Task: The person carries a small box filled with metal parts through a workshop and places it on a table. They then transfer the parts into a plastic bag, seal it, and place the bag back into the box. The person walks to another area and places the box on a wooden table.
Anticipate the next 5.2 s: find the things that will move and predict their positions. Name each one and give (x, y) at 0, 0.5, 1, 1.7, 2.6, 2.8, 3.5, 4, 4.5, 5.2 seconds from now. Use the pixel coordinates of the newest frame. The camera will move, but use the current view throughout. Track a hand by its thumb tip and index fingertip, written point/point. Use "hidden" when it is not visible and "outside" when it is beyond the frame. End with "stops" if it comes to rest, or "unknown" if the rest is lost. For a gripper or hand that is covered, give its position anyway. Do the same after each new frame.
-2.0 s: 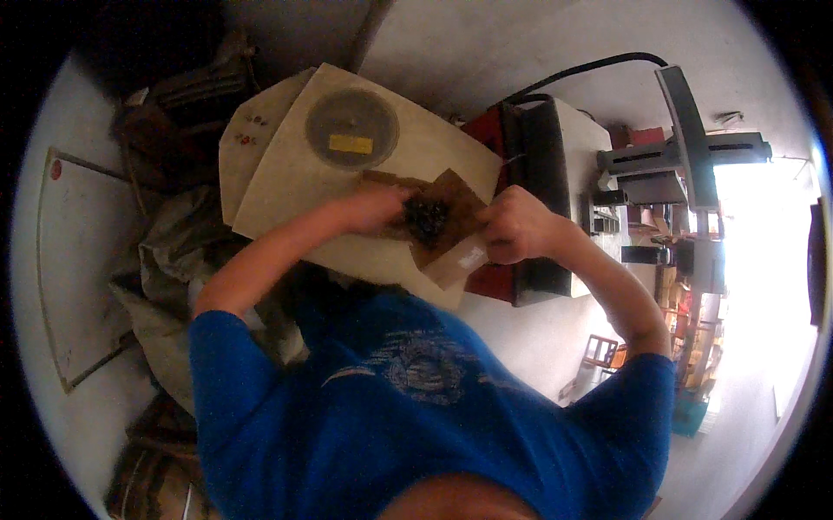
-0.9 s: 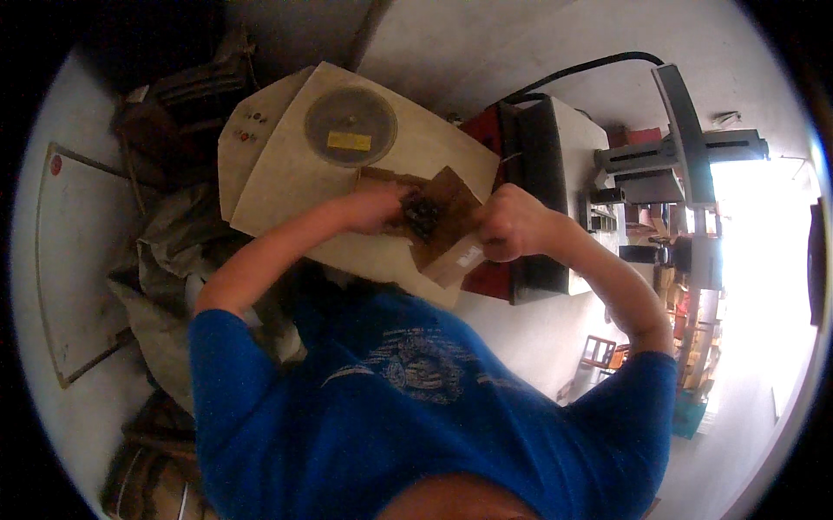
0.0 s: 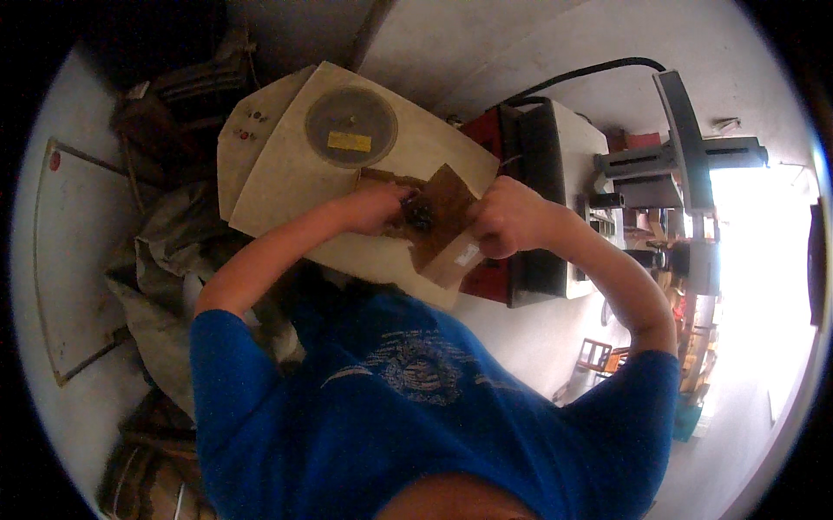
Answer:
worn brown cardboard box: (446, 225) (447, 223) (451, 226) (450, 227) (481, 187) (464, 201) (477, 206) stops
clear plastic bag of small metal parts: hidden hidden (408, 204) (406, 204) (407, 205) (402, 201) (390, 205) (387, 205) (386, 209) (391, 212)
left hand: (396, 232)/(402, 223) (398, 232)/(408, 217) (394, 232)/(398, 222) (392, 232)/(391, 225) (387, 218)/(387, 216) (385, 209)/(384, 206) (372, 208)/(380, 196) (371, 208)/(371, 191) (361, 213)/(360, 200) (367, 213)/(365, 203)
right hand: (489, 241)/(497, 231) (490, 243)/(498, 231) (493, 249)/(498, 237) (495, 250)/(503, 237) (494, 241)/(495, 234) (468, 260)/(467, 248) (412, 223)/(403, 206) (423, 220)/(411, 206) stops

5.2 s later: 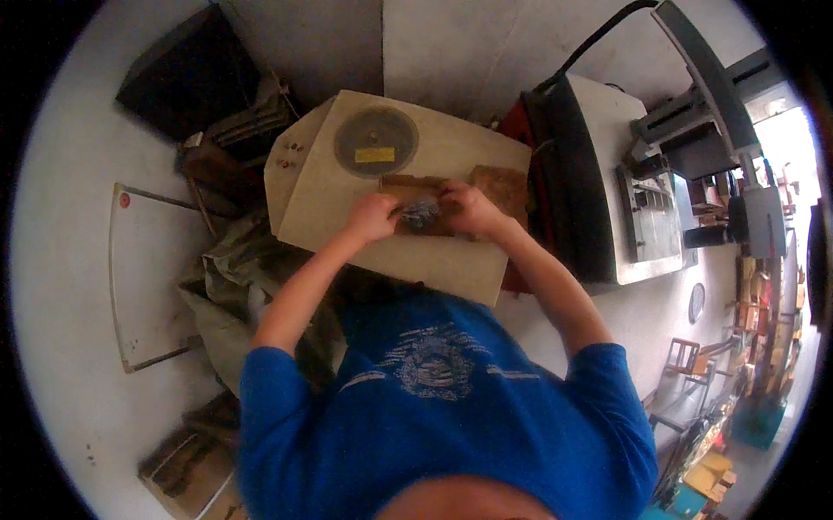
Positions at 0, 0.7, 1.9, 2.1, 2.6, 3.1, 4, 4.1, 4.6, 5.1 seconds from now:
left hand: (396, 217)/(395, 208) (402, 217)/(402, 206) (417, 207)/(419, 199) (415, 208)/(415, 199) (411, 211)/(407, 205) (416, 207)/(416, 200) (409, 211)/(408, 200) (406, 213)/(405, 203) (406, 207)/(405, 200) (412, 211)/(405, 202)
right hand: (448, 222)/(441, 204) (452, 215)/(443, 202) (446, 219)/(437, 202) (444, 219)/(435, 203) (448, 215)/(438, 201) (444, 216)/(433, 204) (442, 217)/(434, 202) (443, 217)/(435, 202) (444, 209)/(436, 196) (441, 206)/(435, 198)

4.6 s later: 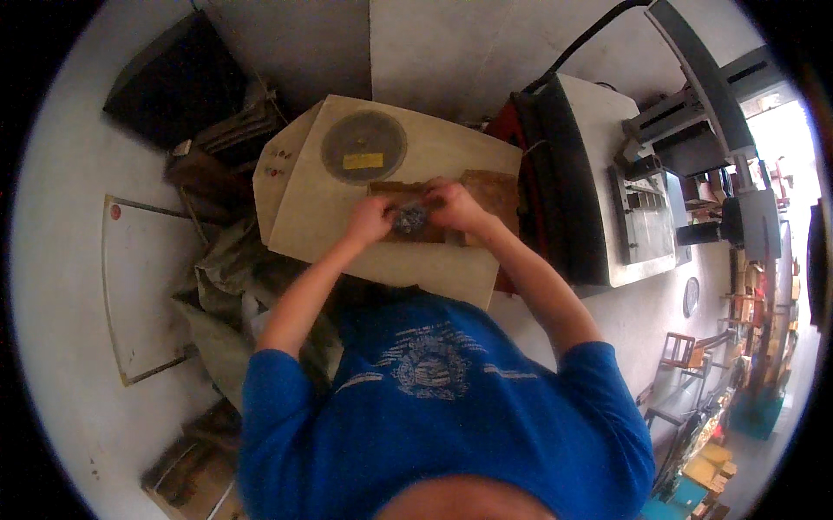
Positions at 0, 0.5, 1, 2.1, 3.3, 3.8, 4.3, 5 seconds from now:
shallow rectangular cardboard box: (406, 212) (406, 212) (406, 212) (401, 215) (385, 370) (470, 483) (514, 514) outside
clear plastic bag of small metal parts: (409, 218) (413, 218) (409, 215) (411, 217) (416, 395) (483, 505) outside outside
left hand: (396, 213)/(395, 206) (402, 218)/(395, 208) (398, 213)/(397, 207) (410, 215)/(411, 220) (415, 399)/(410, 397) (489, 505)/(487, 501) outside outside
right hand: (434, 215)/(425, 202) (431, 212)/(425, 204) (445, 226)/(446, 209) (433, 218)/(430, 224) (410, 342)/(396, 341) (458, 482)/(458, 476) (507, 515)/(506, 514) outside

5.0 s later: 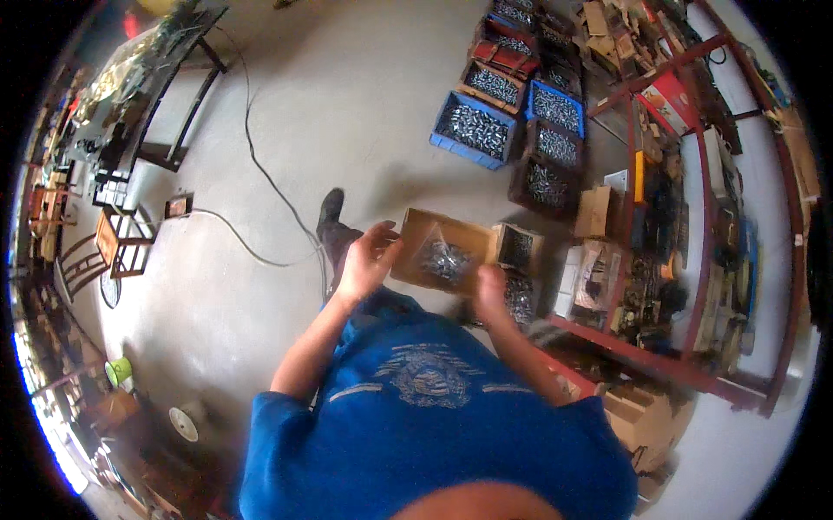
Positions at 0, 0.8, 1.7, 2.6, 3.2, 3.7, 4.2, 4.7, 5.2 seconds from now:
shallow rectangular cardboard box: (441, 252) (376, 37) outside outside (365, 7) (405, 120) (457, 342) (641, 455) (641, 455)
clear plastic bag of small metal parts: (444, 257) (373, 32) outside outside (367, 4) (391, 97) (553, 304) (566, 411) (528, 498)
left hand: (399, 244)/(391, 225) (351, 23)/(345, 20) outside outside (365, 13)/(364, 17) (393, 99)/(389, 110) (561, 297)/(556, 306) (584, 405)/(584, 400) (540, 496)/(539, 493)
right hand: (479, 272)/(475, 262) (400, 35)/(398, 36) outside outside (346, 4)/(346, 15) (367, 120)/(376, 138) (429, 356)/(428, 353) (588, 458)/(587, 451) (441, 494)/(437, 492)

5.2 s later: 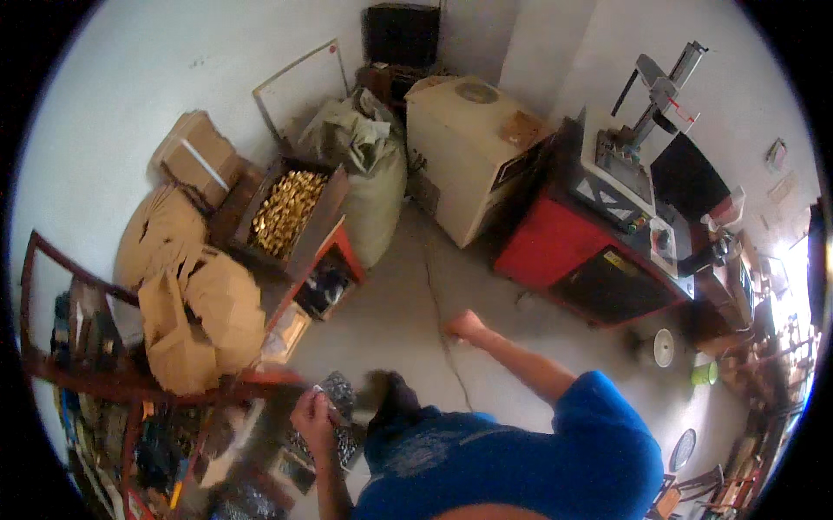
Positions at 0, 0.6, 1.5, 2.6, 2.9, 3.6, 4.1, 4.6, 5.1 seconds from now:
worn brown cardboard box: (521, 129) (521, 129) (437, 235) outside outside outside outside hidden hidden
clear plastic bag of small metal parts: (337, 395) (329, 277) (439, 355) outside outside outside outside hidden hidden
left hand: (320, 397)/(320, 394) (319, 275)/(317, 274) (432, 370)/(424, 370) outside outside outside outside unknown
right hand: (442, 328)/(446, 332) (515, 169)/(515, 171) (465, 230)/(459, 231) outside outside outside outside unknown

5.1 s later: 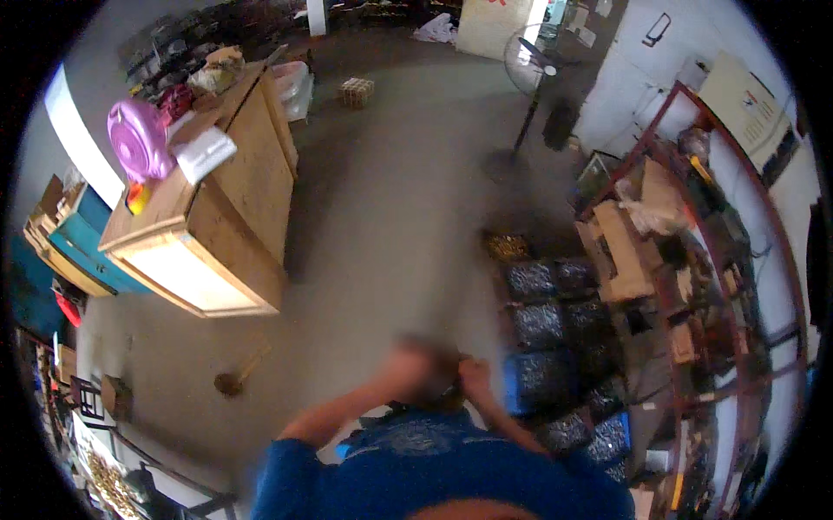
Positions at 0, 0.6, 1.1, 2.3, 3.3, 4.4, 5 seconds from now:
worn brown cardboard box: (433, 370) (430, 178) (430, 98) (475, 38) (513, 33) (551, 36) (576, 48)
clear plastic bag of small metal parts: (440, 373) (433, 174) (434, 95) (478, 38) (514, 33) (552, 33) (579, 44)
left hand: (435, 368)/(426, 364) (425, 160)/(420, 161) (434, 86)/(429, 88) (473, 36)/(475, 35) (499, 28)/(500, 29) (550, 34)/(551, 36) (575, 46)/(576, 49)
right hand: (461, 367)/(458, 364) (446, 177)/(443, 178) (444, 96)/(441, 98) (484, 38)/(482, 40) (520, 34)/(519, 34) (554, 35)/(554, 35) (580, 45)/(580, 45)

